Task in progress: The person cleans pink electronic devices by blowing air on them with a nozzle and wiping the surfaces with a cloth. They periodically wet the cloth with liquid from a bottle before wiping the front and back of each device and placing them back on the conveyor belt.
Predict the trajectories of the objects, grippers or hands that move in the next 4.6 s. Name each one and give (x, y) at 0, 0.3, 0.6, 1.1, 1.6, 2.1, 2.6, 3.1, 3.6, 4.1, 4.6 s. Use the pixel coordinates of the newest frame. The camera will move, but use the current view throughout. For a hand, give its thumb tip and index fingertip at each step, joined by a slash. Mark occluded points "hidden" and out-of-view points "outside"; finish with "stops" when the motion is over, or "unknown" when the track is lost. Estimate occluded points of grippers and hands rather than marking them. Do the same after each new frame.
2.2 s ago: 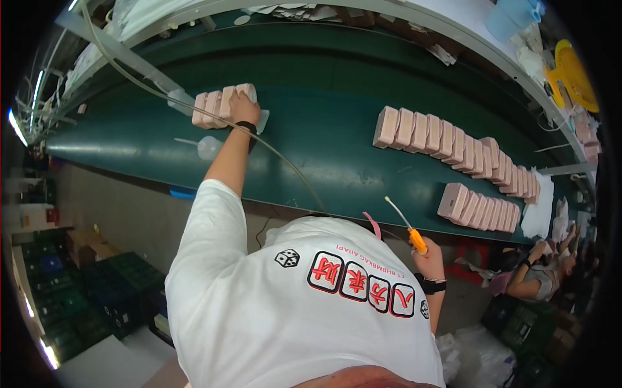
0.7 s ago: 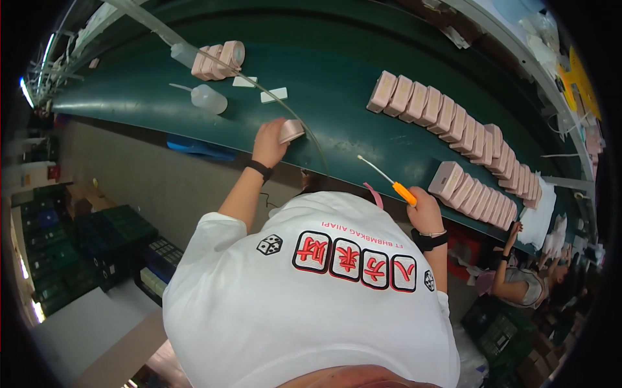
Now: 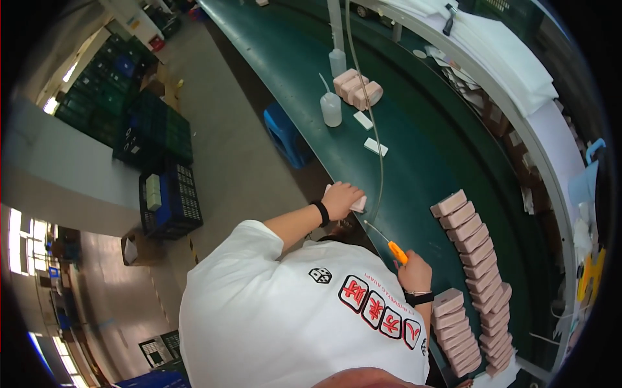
orange air blow gun: (398, 252) (396, 251) (396, 256) (397, 247) (394, 249) (412, 299) (406, 314) stops
pink electronic device: (352, 201) (333, 211) (333, 226) (329, 206) (324, 194) (361, 194) (404, 218) (413, 233) (406, 215) (410, 219) (424, 202)
white wiping cloth: hidden hidden hidden hidden hidden hidden hidden (387, 309) (378, 329) (452, 290) (409, 229)
left hand: (349, 206)/(359, 194) (330, 218)/(345, 210) (326, 227)/(343, 218) (321, 210)/(334, 189) (317, 179)/(327, 183) (356, 183)/(364, 180) (388, 231)/(411, 202) (397, 242)/(421, 221) (412, 188)/(423, 200) (422, 194)/(437, 222) (429, 200)/(441, 218)
right hand: (400, 262)/(407, 258) (400, 260)/(406, 255) (400, 263)/(404, 258) (405, 261)/(405, 254) (401, 266)/(399, 255) (402, 305)/(406, 297) (399, 304)/(402, 310) (403, 305)/(404, 303) (382, 330)/(383, 324) (455, 292)/(464, 282) (393, 256)/(389, 237)

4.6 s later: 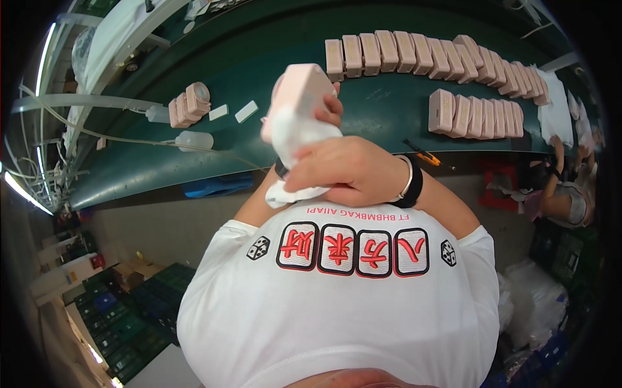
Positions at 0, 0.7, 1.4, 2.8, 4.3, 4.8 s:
pink electronic device: (300, 97) (289, 104) (309, 114) (430, 107) (414, 108) (414, 108)
white wiping cloth: (294, 145) (386, 104) (375, 106) (486, 180) (285, 136) (287, 121)
left hand: (300, 91)/(329, 83) (313, 98)/(332, 88) (339, 119)/(352, 125) (427, 116)/(412, 95) (225, 136)/(216, 136) (212, 133)/(195, 143)
right hand: (326, 171)/(295, 171) (391, 99)/(386, 85) (375, 98)/(374, 91) (488, 174)/(486, 165) (298, 133)/(297, 121) (300, 100)/(299, 85)

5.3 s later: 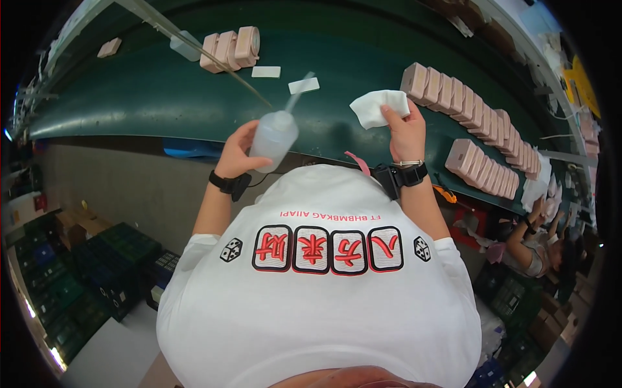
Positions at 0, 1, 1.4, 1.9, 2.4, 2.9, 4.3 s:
white wiping cloth: (377, 107) (363, 111) (359, 111) (376, 111) (391, 122) (404, 136) (445, 139)
translucent squeeze bottle: (273, 140) (293, 149) (290, 149) (229, 123) (204, 102) stops
pink electronic device: (247, 47) (247, 47) (247, 47) (247, 47) (247, 47) (247, 47) (408, 129)
left hand: (268, 159)/(263, 124) (286, 165)/(293, 136) (283, 162)/(291, 135) (242, 137)/(217, 117) (220, 116)/(194, 117) (293, 28)/(270, 18) (400, 153)/(400, 94)
right hand: (384, 106)/(390, 94) (369, 116)/(369, 97) (368, 116)/(364, 97) (382, 113)/(382, 97) (399, 125)/(401, 110) (411, 141)/(414, 128) (454, 151)/(450, 131)

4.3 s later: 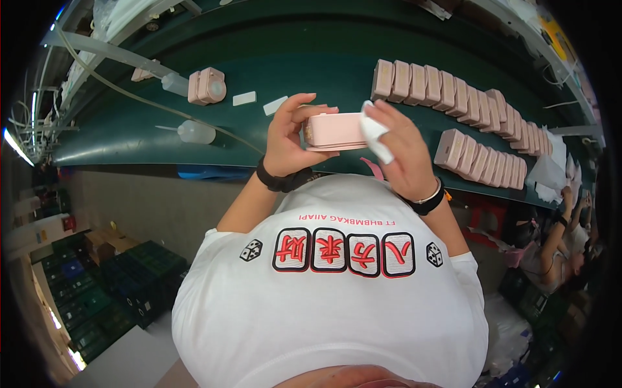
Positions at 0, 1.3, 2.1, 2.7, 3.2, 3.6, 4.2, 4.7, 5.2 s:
white wiping cloth: (374, 133) (370, 169) (366, 165) (404, 130) (323, 170) (381, 139) (331, 110) (305, 125) (368, 144)
pink electronic device: (336, 132) (366, 168) (358, 167) (351, 154) (345, 137) (309, 137) (312, 140) (325, 138) (305, 129)
left hand: (336, 157)/(317, 100) (367, 189)/(340, 112) (358, 186)/(333, 112) (311, 114)/(346, 115) (309, 120)/(343, 116) (305, 115)/(339, 109) (311, 120)/(355, 112) (305, 127)/(354, 118) (306, 113)/(334, 110)
right hand: (389, 144)/(378, 123) (393, 207)/(386, 166) (386, 210)/(380, 168) (423, 128)/(416, 113) (348, 192)/(342, 170) (385, 162)/(385, 151) (338, 194)/(338, 134) (320, 212)/(314, 159) (384, 155)/(378, 149)

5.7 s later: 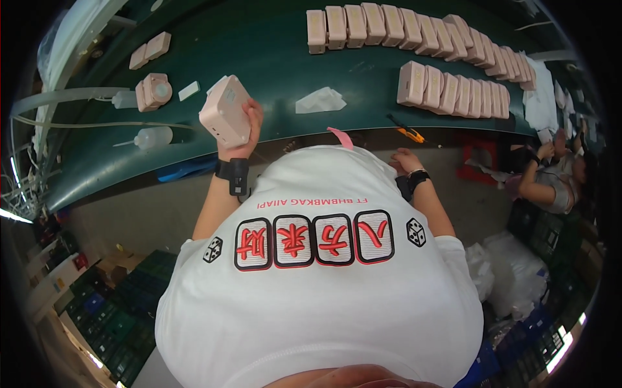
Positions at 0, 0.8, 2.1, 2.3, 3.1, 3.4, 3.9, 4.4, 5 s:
orange air blow gun: (410, 134) (339, 119) (339, 134) (404, 142) (458, 166) (465, 157) (464, 154) (438, 151) (404, 145)
pink electronic device: (411, 83) (411, 83) (411, 83) (411, 83) (411, 83) (424, 85) (443, 91) stops
pink electronic device: (226, 112) (215, 165) (255, 132) (323, 90) (396, 84) (410, 82) (426, 87) stops
pink electronic device: (157, 46) (157, 46) (157, 46) (157, 46) (157, 46) (157, 46) (157, 46) (157, 46) outside
pink electronic device: (431, 88) (431, 88) (431, 88) (431, 88) (431, 88) (442, 91) (457, 97) stops
left hand: (225, 106)/(240, 96) (212, 160)/(191, 153) (243, 123)/(243, 113) (315, 86)/(307, 66) (401, 98)/(385, 74) (411, 106)/(396, 73) (425, 105)/(411, 79) (264, 10)/(259, 14) outside/(265, 4)
right hand: (390, 155)/(388, 149) (347, 126)/(343, 117) (346, 146)/(352, 139) (391, 154)/(392, 149) (438, 169)/(439, 166) (444, 159)/(444, 154) (446, 155)/(447, 150) (425, 160)/(427, 148) (399, 156)/(403, 151)

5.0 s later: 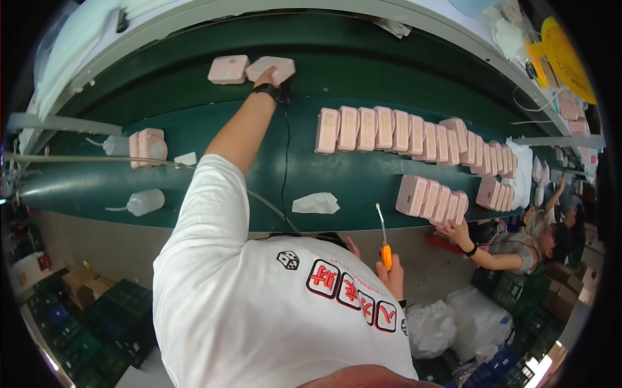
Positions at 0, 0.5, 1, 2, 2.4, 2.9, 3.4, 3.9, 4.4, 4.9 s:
orange air blow gun: (386, 256) (379, 242) (363, 250) (364, 245) (361, 246) (399, 253) (431, 281) (426, 271) (427, 278) (414, 262)
pink electronic device: (419, 197) (419, 197) (419, 197) (419, 197) (419, 197) (419, 197) (419, 197) (419, 197) (451, 195) (458, 195)
pink electronic device: (407, 194) (407, 194) (407, 194) (407, 194) (407, 194) (407, 194) (407, 194) (407, 194) (442, 187) (448, 185)
pink electronic device: (271, 70) (261, 185) (253, 256) (260, 277) (229, 252) (299, 202) (387, 179) (391, 188) (424, 186) (433, 185)
pink electronic device: (431, 200) (431, 200) (431, 200) (431, 200) (431, 200) (431, 200) (431, 200) (431, 200) (462, 202) (468, 201)
left hand: (273, 64)/(275, 69) (245, 204)/(250, 189) (258, 275)/(239, 258) (255, 292)/(251, 267) (231, 261)/(254, 249) (287, 208)/(312, 210) (374, 177)/(389, 185) (382, 181)/(392, 195) (415, 180)/(424, 193) (379, 107)/(388, 115)
right hand: (379, 262)/(383, 255) (379, 252)/(391, 242) (367, 259)/(380, 246) (367, 255)/(378, 241) (364, 255)/(373, 245) (395, 263)/(396, 254) (425, 283)/(424, 281) (420, 275)/(421, 276) (421, 279)/(421, 280) (409, 266)/(409, 268)

